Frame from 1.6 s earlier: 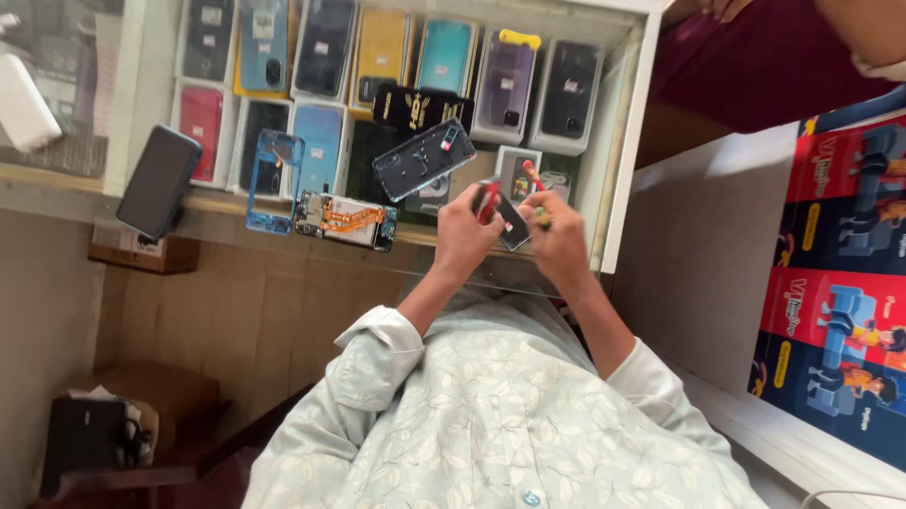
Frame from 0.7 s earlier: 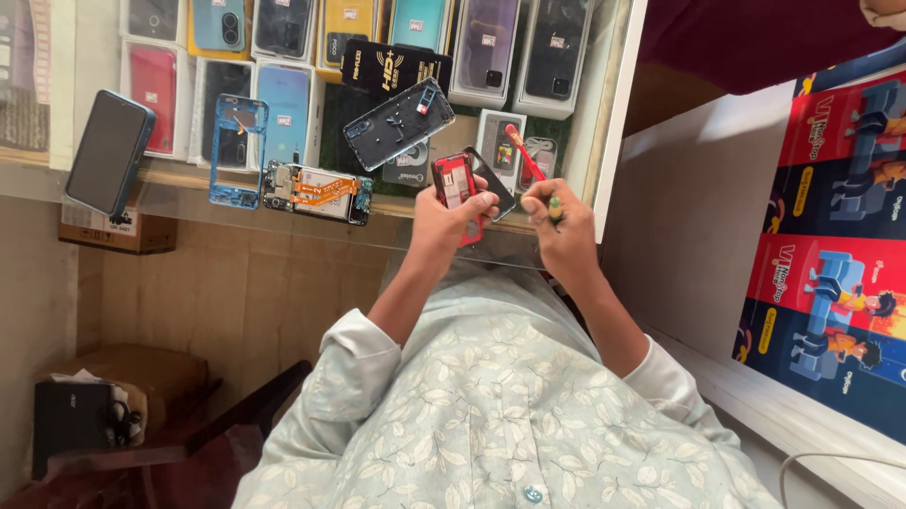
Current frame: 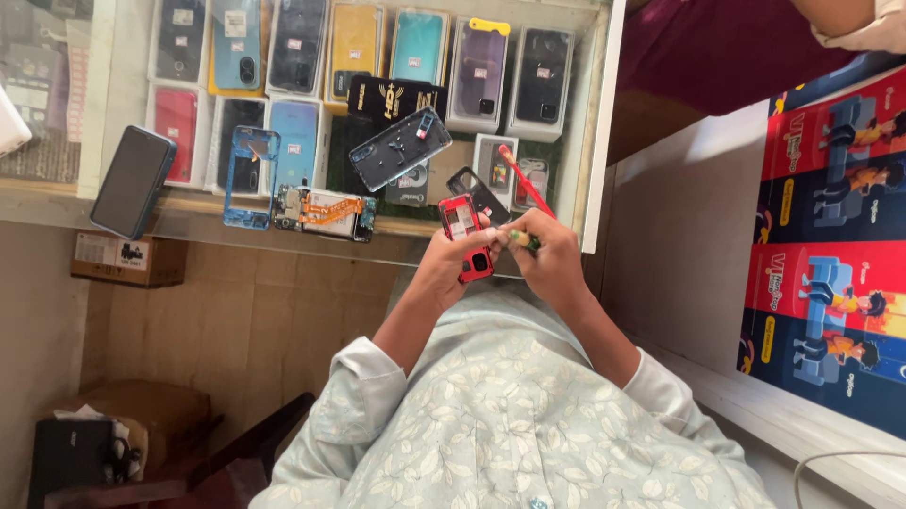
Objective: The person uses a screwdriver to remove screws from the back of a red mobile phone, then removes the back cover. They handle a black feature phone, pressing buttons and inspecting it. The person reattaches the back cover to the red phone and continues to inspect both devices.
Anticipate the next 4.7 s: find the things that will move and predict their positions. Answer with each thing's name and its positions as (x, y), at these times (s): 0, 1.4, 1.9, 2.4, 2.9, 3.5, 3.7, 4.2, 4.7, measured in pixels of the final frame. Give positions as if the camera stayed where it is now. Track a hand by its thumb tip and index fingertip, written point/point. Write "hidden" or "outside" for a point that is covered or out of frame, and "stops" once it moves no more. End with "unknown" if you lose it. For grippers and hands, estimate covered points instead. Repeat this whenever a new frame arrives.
red feature phone: (466, 236) (436, 226) (443, 226) (448, 238) (446, 241) (442, 240) (441, 240) (445, 241) (452, 240)
green and yellow screwdriver: (522, 239) (517, 236) (527, 237) (523, 242) (526, 248) (517, 261) (511, 264) stops
left hand: (489, 232)/(486, 220) (462, 217)/(455, 208) (470, 224)/(464, 213) (454, 213)/(469, 219) (408, 207)/(471, 213) (398, 212)/(458, 225) (403, 211)/(455, 225) (411, 213)/(460, 227) (431, 218)/(466, 228)
right hand: (504, 234)/(509, 232) (516, 239)/(517, 233) (520, 238)/(530, 227) (526, 249)/(532, 240) (524, 251)/(529, 245) (513, 264)/(520, 258) (508, 268)/(514, 259) (504, 269)/(511, 257) (499, 265)/(507, 253)

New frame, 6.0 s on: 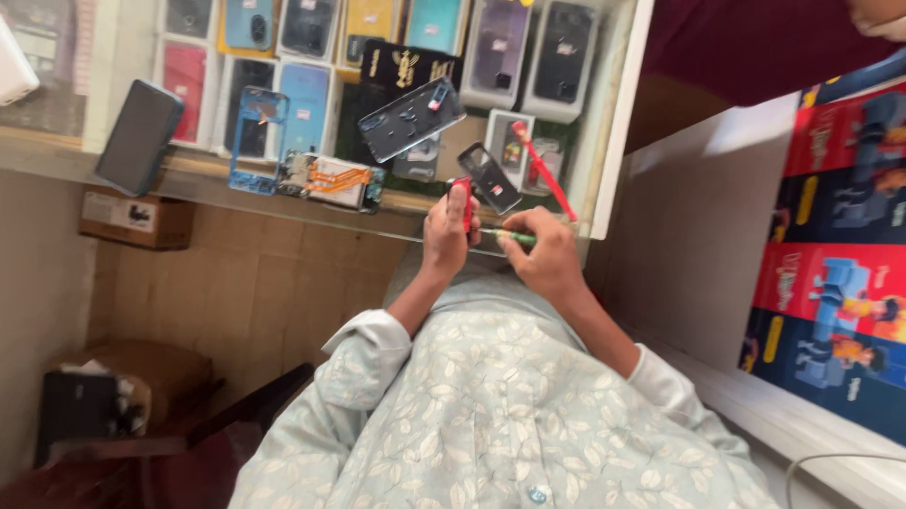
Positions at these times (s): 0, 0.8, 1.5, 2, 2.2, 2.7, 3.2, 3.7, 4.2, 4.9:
red feature phone: (463, 206) (460, 202) (467, 208) (417, 254) (419, 256) (483, 251) (541, 260) (555, 252) (530, 261) (485, 266)
green and yellow screwdriver: (512, 235) (511, 235) (518, 230) (519, 184) (509, 183) (568, 184) (571, 232) (600, 228) (573, 226) (511, 223)
left hand: (453, 185)/(473, 209) (461, 186)/(474, 207) (471, 194)/(474, 188) (376, 214)/(423, 204) (368, 211)/(432, 202) (425, 184)/(515, 183) (506, 171)/(585, 189) (527, 161)/(599, 194) (509, 174)/(568, 220) (458, 192)/(519, 214)
right hand: (502, 238)/(510, 230) (503, 234)/(511, 231) (527, 227)/(521, 222) (505, 188)/(513, 180) (505, 184)/(511, 181) (545, 188)/(556, 186) (569, 237)/(558, 224) (592, 229)/(567, 216) (549, 232)/(541, 220) (488, 236)/(484, 228)

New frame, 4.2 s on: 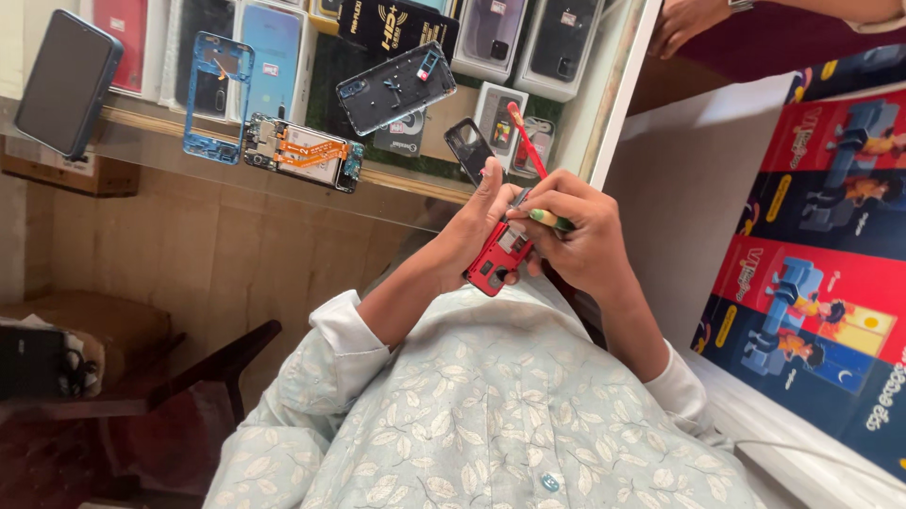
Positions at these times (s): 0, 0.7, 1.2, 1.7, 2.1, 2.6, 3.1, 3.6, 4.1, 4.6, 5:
red feature phone: (503, 250) (455, 250) (439, 216) (434, 185) (433, 183) (435, 179) (435, 180) (437, 179) (435, 193) (434, 200) (439, 210)
green and yellow screwdriver: (548, 218) (485, 209) (504, 176) (484, 190) (478, 210) (477, 208) (480, 209) (476, 206) (477, 204) (492, 204) (504, 223)
left hand: (487, 160)/(542, 208) (431, 173)/(494, 198) (438, 209)/(460, 191) (439, 186)/(449, 177) (440, 183)/(446, 188) (441, 183)/(446, 183) (442, 180)/(447, 183) (444, 177)/(449, 181) (428, 194)/(446, 161) (421, 195)/(445, 157) (423, 204)/(457, 163)
right hand: (523, 221)/(516, 210) (461, 221)/(457, 213) (511, 167)/(489, 147) (483, 195)/(489, 183) (480, 213)/(481, 206) (477, 207)/(478, 204) (475, 212)/(479, 205) (481, 217)/(472, 202) (483, 212)/(474, 199) (494, 210)/(495, 199) (507, 231)/(509, 218)

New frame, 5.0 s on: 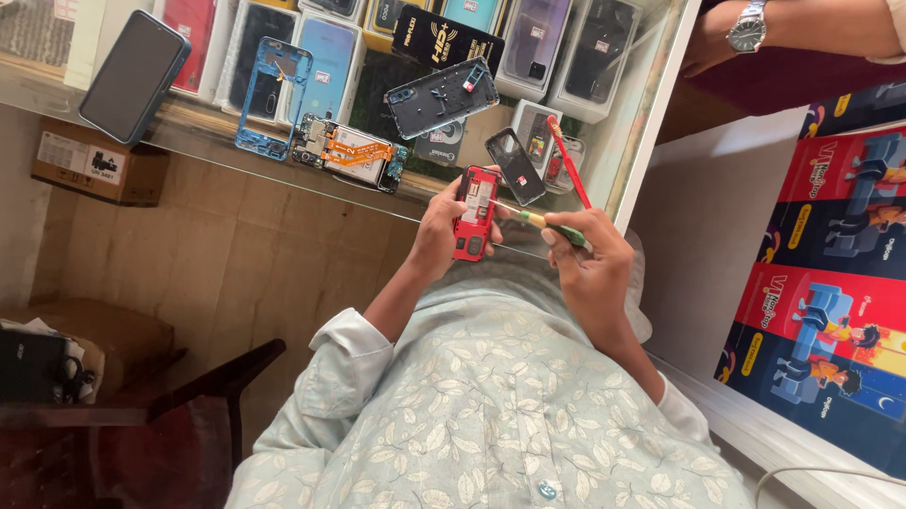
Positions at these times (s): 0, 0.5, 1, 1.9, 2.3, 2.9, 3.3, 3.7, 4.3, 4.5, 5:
red feature phone: (474, 213) (482, 219) (483, 216) (487, 211) (490, 201) (490, 202) (483, 199) stops
green and yellow screwdriver: (544, 223) (535, 237) (532, 234) (547, 241) (545, 240) (541, 240) (531, 234) (520, 226) stops
left hand: (460, 206)/(493, 169) (467, 215)/(506, 168) (469, 219)/(503, 165) (490, 230)/(506, 165) (503, 202)/(505, 164) (503, 205)/(502, 166) (493, 205)/(489, 173) (489, 203)/(486, 189) (483, 205)/(484, 196) stops
right hand: (547, 232)/(549, 218) (538, 247)/(542, 231) (537, 246)/(540, 229) (549, 250)/(554, 233) (545, 252)/(550, 235) (542, 251)/(544, 233) (528, 234)/(537, 231) (525, 221)/(533, 223) (515, 226)/(523, 223) (518, 217)/(523, 224) (522, 211)/(530, 218)

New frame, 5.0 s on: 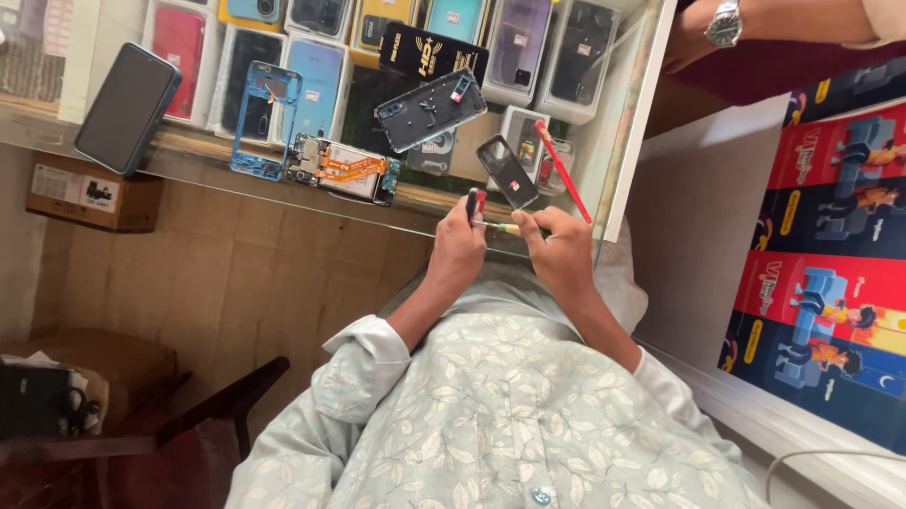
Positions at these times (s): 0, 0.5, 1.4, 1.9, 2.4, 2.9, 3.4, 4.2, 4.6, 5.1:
red feature phone: (476, 208) (474, 209) (437, 229) (443, 226) (461, 238) (396, 243) (412, 247) (514, 228) (517, 242) (473, 213)
green and yellow screwdriver: (514, 229) (514, 231) (558, 201) (559, 195) stops
left hand: (479, 210)/(480, 204) (480, 211)/(480, 206) (439, 205)/(454, 195) (402, 194)/(465, 176) (400, 204)/(493, 187) (361, 219)/(406, 194) (410, 222)/(419, 215) (522, 240)/(521, 219) (524, 246)/(525, 227) (479, 217)/(478, 195)
right hand: (515, 216)/(524, 222) (512, 224)/(518, 227) (545, 197)/(548, 184) (508, 185)/(510, 182) (574, 189)/(575, 196) (483, 192)/(481, 186) (496, 124)/(497, 120) (538, 215)/(530, 205) (533, 214)/(530, 199) (574, 198)/(639, 139)

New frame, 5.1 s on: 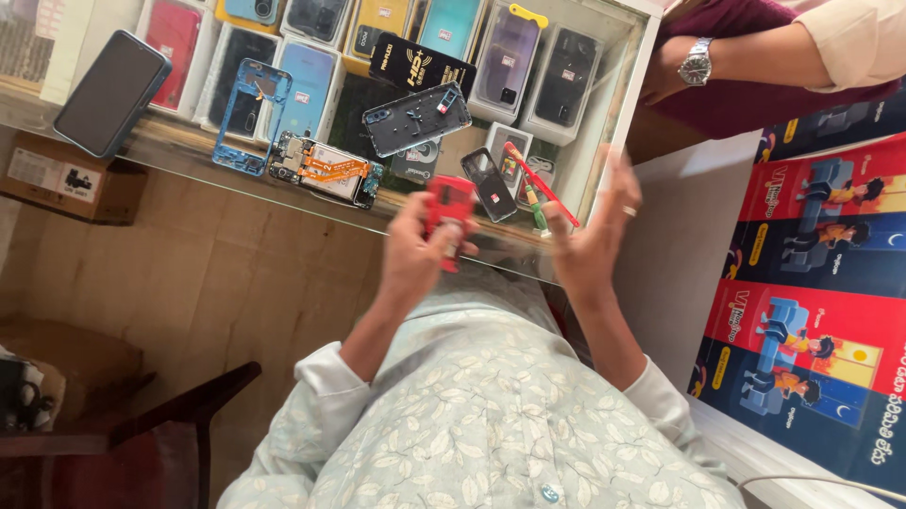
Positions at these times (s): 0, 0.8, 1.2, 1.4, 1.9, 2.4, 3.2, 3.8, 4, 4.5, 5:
red feature phone: (449, 221) (399, 217) (408, 221) (415, 218) (424, 216) (436, 222) (466, 238) (465, 243) (461, 244) (463, 244) (475, 244)
left hand: (454, 225)/(454, 204) (406, 215)/(405, 194) (400, 209)/(415, 196) (389, 203)/(421, 194) (413, 231)/(426, 188) (428, 227)/(433, 184) (444, 243)/(455, 199) (446, 251)/(454, 206) (444, 250)/(452, 207) (442, 249)/(455, 211) (453, 256)/(458, 210)
right hand: (545, 211)/(610, 158) (513, 226)/(564, 179) (509, 216)/(504, 201) (494, 202)/(492, 190) (492, 205)/(500, 198) (500, 227)/(501, 220) (473, 254)/(476, 242) (462, 258)/(462, 245) (460, 261)/(458, 247) (488, 238)/(489, 224) (517, 250)/(517, 240)

